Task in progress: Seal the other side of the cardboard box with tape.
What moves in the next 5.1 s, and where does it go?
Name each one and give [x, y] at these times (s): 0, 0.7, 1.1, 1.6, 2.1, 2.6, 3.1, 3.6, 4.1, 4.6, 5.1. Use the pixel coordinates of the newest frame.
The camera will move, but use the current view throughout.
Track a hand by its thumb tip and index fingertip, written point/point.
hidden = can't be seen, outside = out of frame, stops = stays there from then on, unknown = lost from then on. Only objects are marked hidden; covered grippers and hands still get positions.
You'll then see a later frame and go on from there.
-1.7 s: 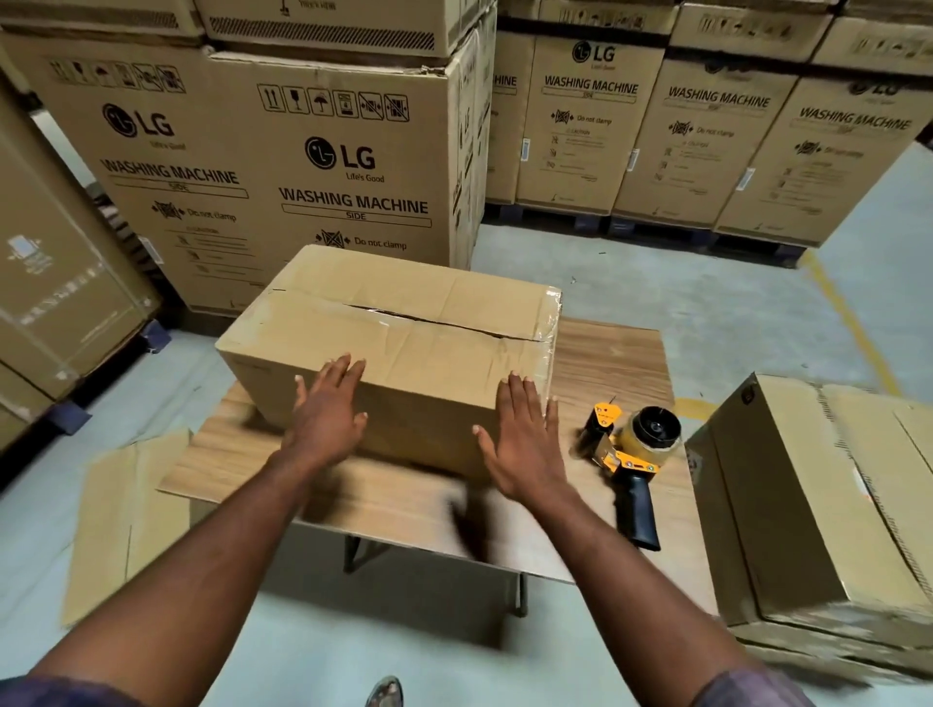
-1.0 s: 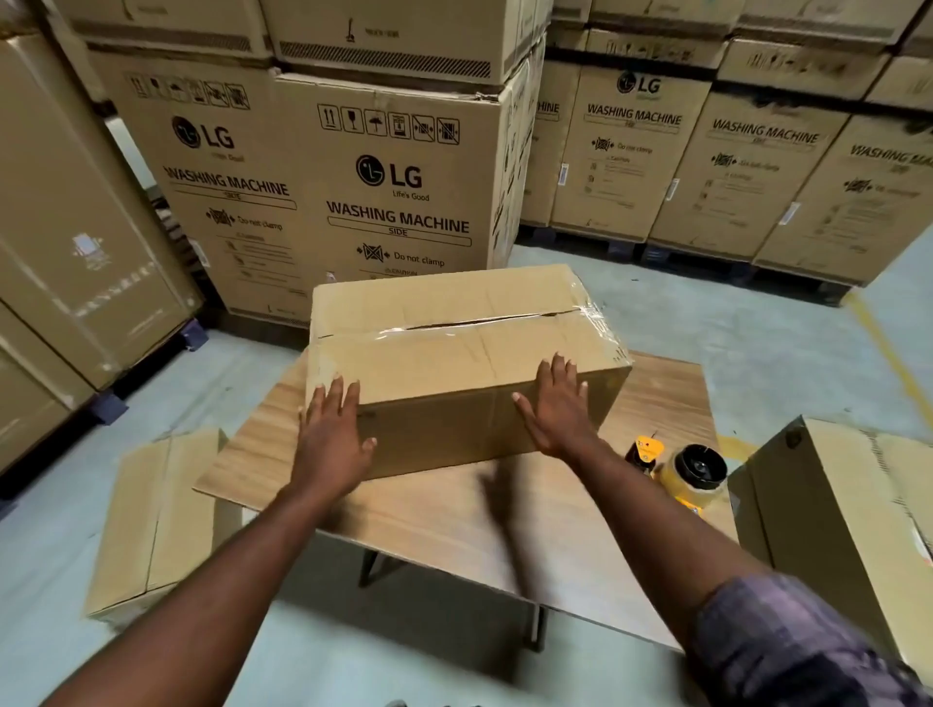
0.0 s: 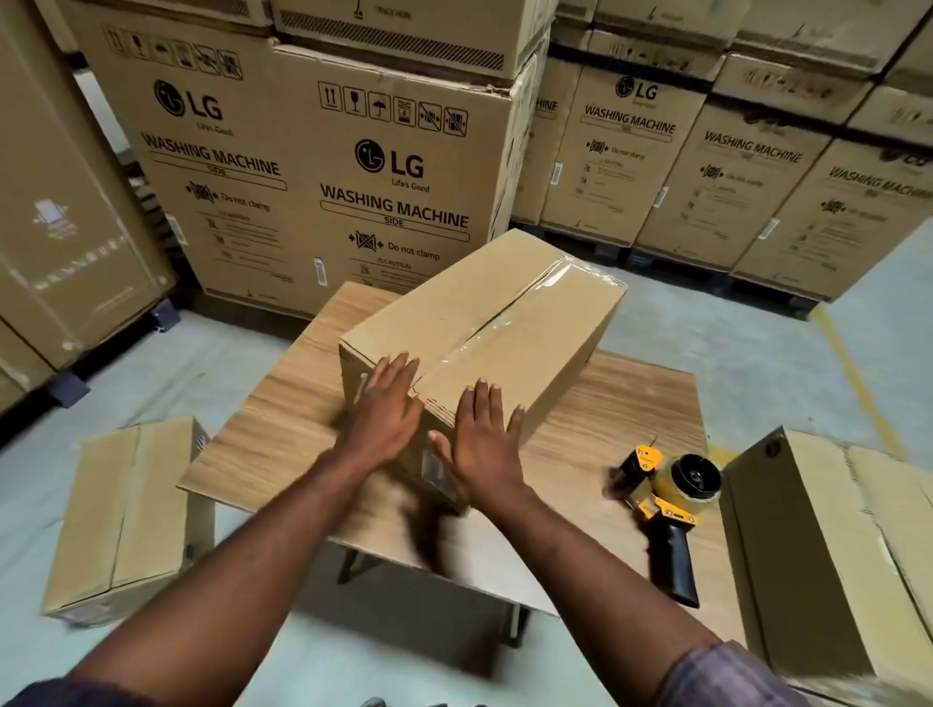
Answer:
cardboard box with clear tape: [484, 343] [507, 355] stops
orange and black tape dispenser: [666, 503] [666, 503] [675, 493] [671, 499] [717, 457] [712, 383] [540, 371] [483, 372] [480, 379] [478, 381] [473, 393]
left hand: [422, 392]/[414, 355] [488, 454]/[475, 410] [641, 546]/[650, 505] [668, 573]/[668, 549] [665, 442]/[680, 462] [612, 398]/[651, 401] [473, 409]/[484, 407] [392, 391]/[381, 371] [397, 393]/[389, 408] [397, 400]/[400, 422] [404, 395]/[404, 383]
right hand: [434, 429]/[471, 391] [561, 451]/[567, 413] [670, 529]/[691, 521] [673, 508]/[661, 540] [732, 476]/[696, 505] [732, 435]/[703, 447] [576, 413]/[574, 412] [519, 402]/[536, 401] [510, 407]/[532, 408] [509, 414]/[526, 409] [514, 426]/[533, 420]

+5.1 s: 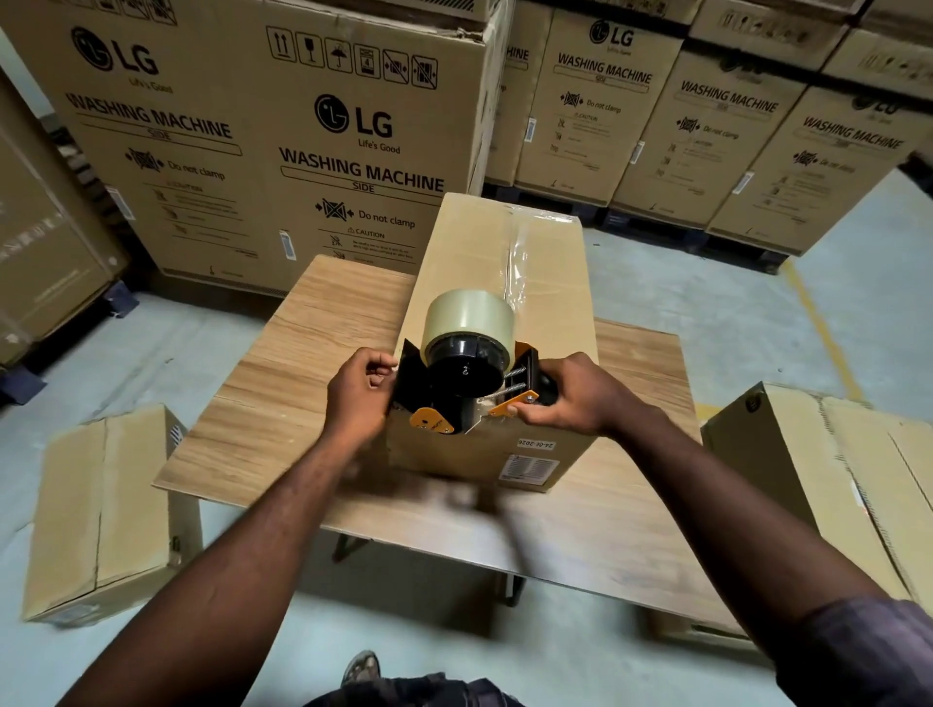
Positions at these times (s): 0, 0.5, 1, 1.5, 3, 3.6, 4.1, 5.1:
orange and black tape dispenser: [466, 372] [540, 381] [617, 395] [609, 393] [622, 463] [628, 462] [636, 471] [636, 471]
left hand: [393, 378]/[392, 365] [473, 430]/[476, 385] [492, 436]/[485, 379] [554, 457]/[550, 433] [587, 462]/[597, 404] [586, 432]/[590, 408] [570, 418]/[584, 410] [568, 446]/[578, 416]
right hand: [513, 405]/[530, 396] [587, 421]/[593, 413] [668, 441]/[669, 433] [659, 443]/[666, 440] [648, 492]/[664, 528] [606, 454]/[600, 474] [591, 439]/[595, 418] [577, 437]/[587, 400]

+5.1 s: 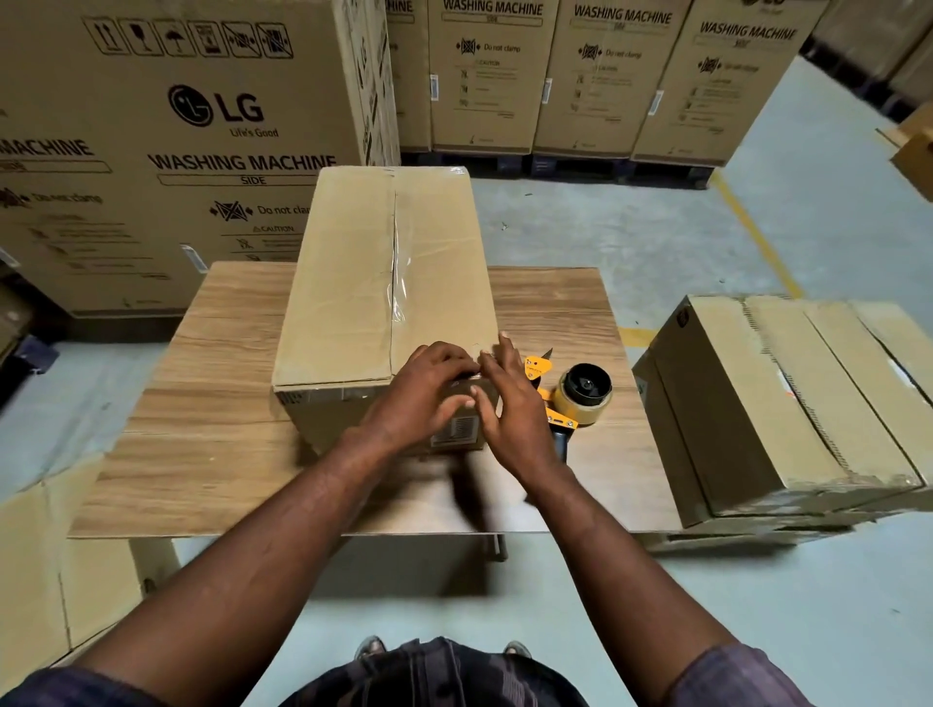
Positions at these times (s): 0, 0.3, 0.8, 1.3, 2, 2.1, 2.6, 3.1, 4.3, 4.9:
left hand: [469, 400]/[475, 369] [434, 388]/[437, 367] [401, 406]/[409, 373] [371, 397]/[367, 371] [295, 406]/[283, 358] [294, 402]/[265, 364] [290, 429]/[261, 385] [306, 447]/[290, 387] [327, 252]/[312, 242] [335, 241]/[329, 226]
right hand: [478, 389]/[482, 351] [473, 390]/[464, 367] [464, 395]/[452, 370] [401, 388]/[407, 376] [365, 403]/[366, 380] [329, 393]/[344, 378] [274, 400]/[306, 372] [283, 406]/[304, 373] [450, 246]/[468, 241] [460, 240]/[474, 233]

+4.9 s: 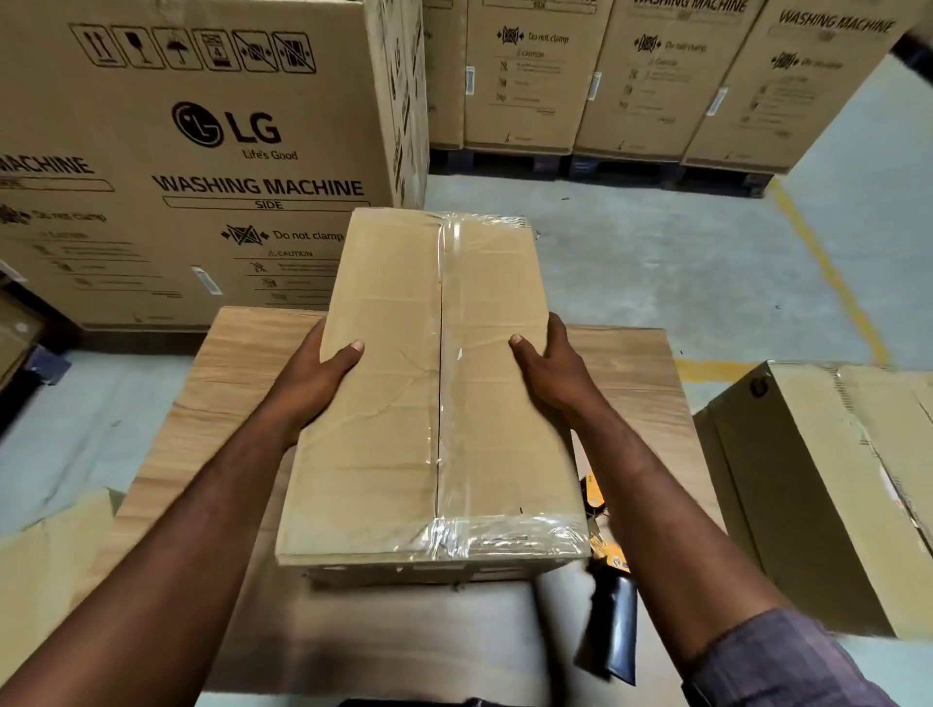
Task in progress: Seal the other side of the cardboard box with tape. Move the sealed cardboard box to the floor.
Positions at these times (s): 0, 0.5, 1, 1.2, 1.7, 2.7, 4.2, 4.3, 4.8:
cardboard box with clear tape: [437, 391] [506, 399] [623, 524] [728, 571] outside outside [805, 405] stops
left hand: [360, 341]/[353, 315] [420, 324]/[411, 299] [549, 445]/[527, 402] [665, 496]/[633, 449] outside/[870, 436] outside outside/[875, 523] [904, 616]/[828, 554] outside
right hand: [516, 335]/[532, 319] [606, 322]/[616, 310] [786, 417]/[775, 381] [909, 471]/[880, 425] outside outside outside outside outside/[649, 697]

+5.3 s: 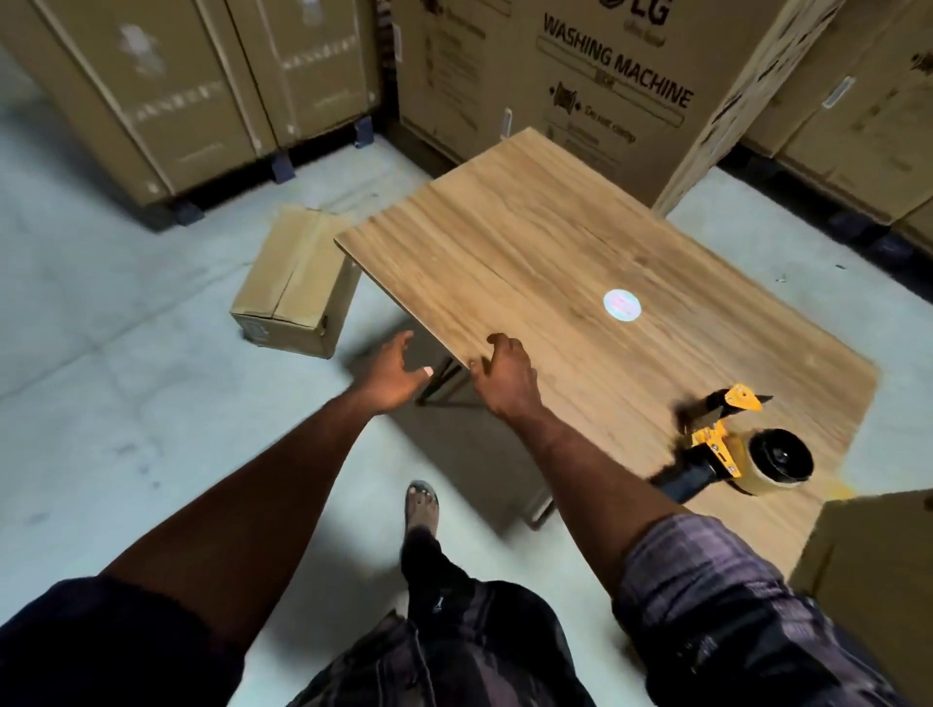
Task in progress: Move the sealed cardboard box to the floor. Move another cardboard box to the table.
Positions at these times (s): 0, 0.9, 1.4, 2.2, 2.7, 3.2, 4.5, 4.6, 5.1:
cardboard box with worn flaps: [299, 277] [299, 277] [299, 277] [313, 282] [312, 281] [298, 230] [279, 154] [302, 159] [492, 241]
left hand: [432, 370]/[410, 333] [193, 212]/[187, 194] [210, 186]/[206, 177] [281, 251]/[264, 242] [279, 250]/[263, 241] [256, 192]/[240, 184] [178, 23]/[178, 37] [208, 29]/[208, 41] [458, 126]/[436, 126]
right hand: [476, 360]/[491, 340] [251, 196]/[266, 183] [278, 184]/[290, 180] [328, 261]/[344, 265] [329, 261]/[341, 267] [316, 203]/[328, 214] [307, 68]/[334, 102] [329, 71]/[359, 111] [584, 190]/[598, 216]

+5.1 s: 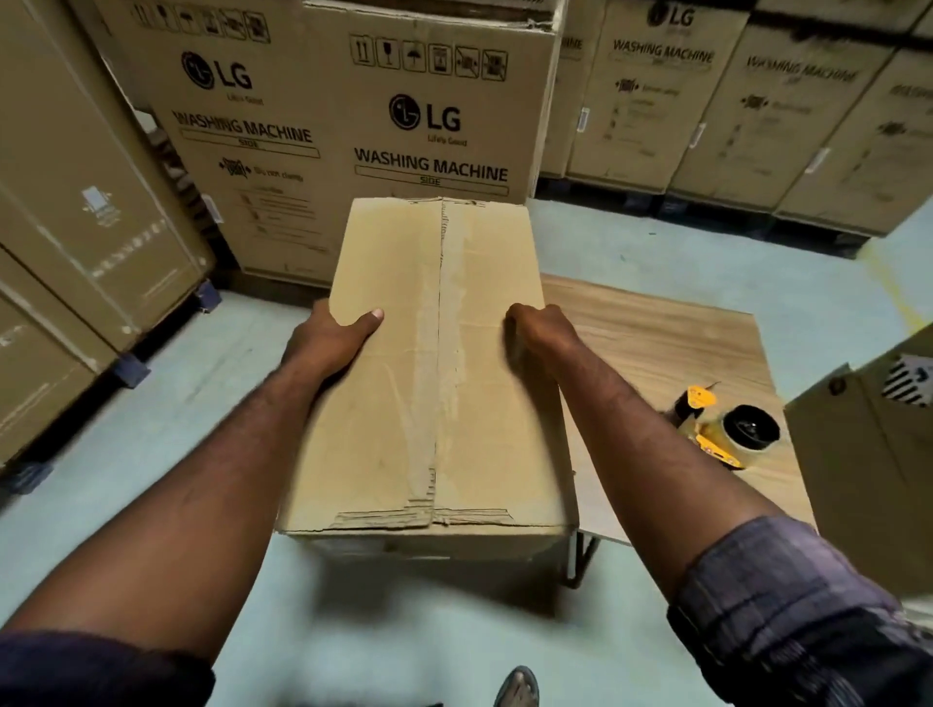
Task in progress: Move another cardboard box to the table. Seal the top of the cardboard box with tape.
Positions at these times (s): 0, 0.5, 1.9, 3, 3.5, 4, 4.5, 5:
orange and black tape dispenser: [722, 433] [722, 433] [722, 433] [722, 433] [692, 449] [690, 445] [740, 346] [682, 257]
cardboard box with worn flaps: [436, 372] [518, 370] [516, 337] [498, 326] [487, 321] stops
left hand: [379, 306]/[346, 307] [488, 297]/[443, 292] [525, 415]/[536, 353] [534, 390]/[549, 356] [712, 496]/[709, 478] [715, 461]/[724, 463] [741, 348]/[767, 361] [648, 269]/[672, 271]
right hand: [513, 309]/[527, 318] [605, 315]/[616, 320] [624, 318]/[638, 295] [692, 395]/[700, 384] [708, 452]/[702, 471] [714, 435]/[703, 459] [811, 346]/[766, 380] [742, 272]/[728, 309]

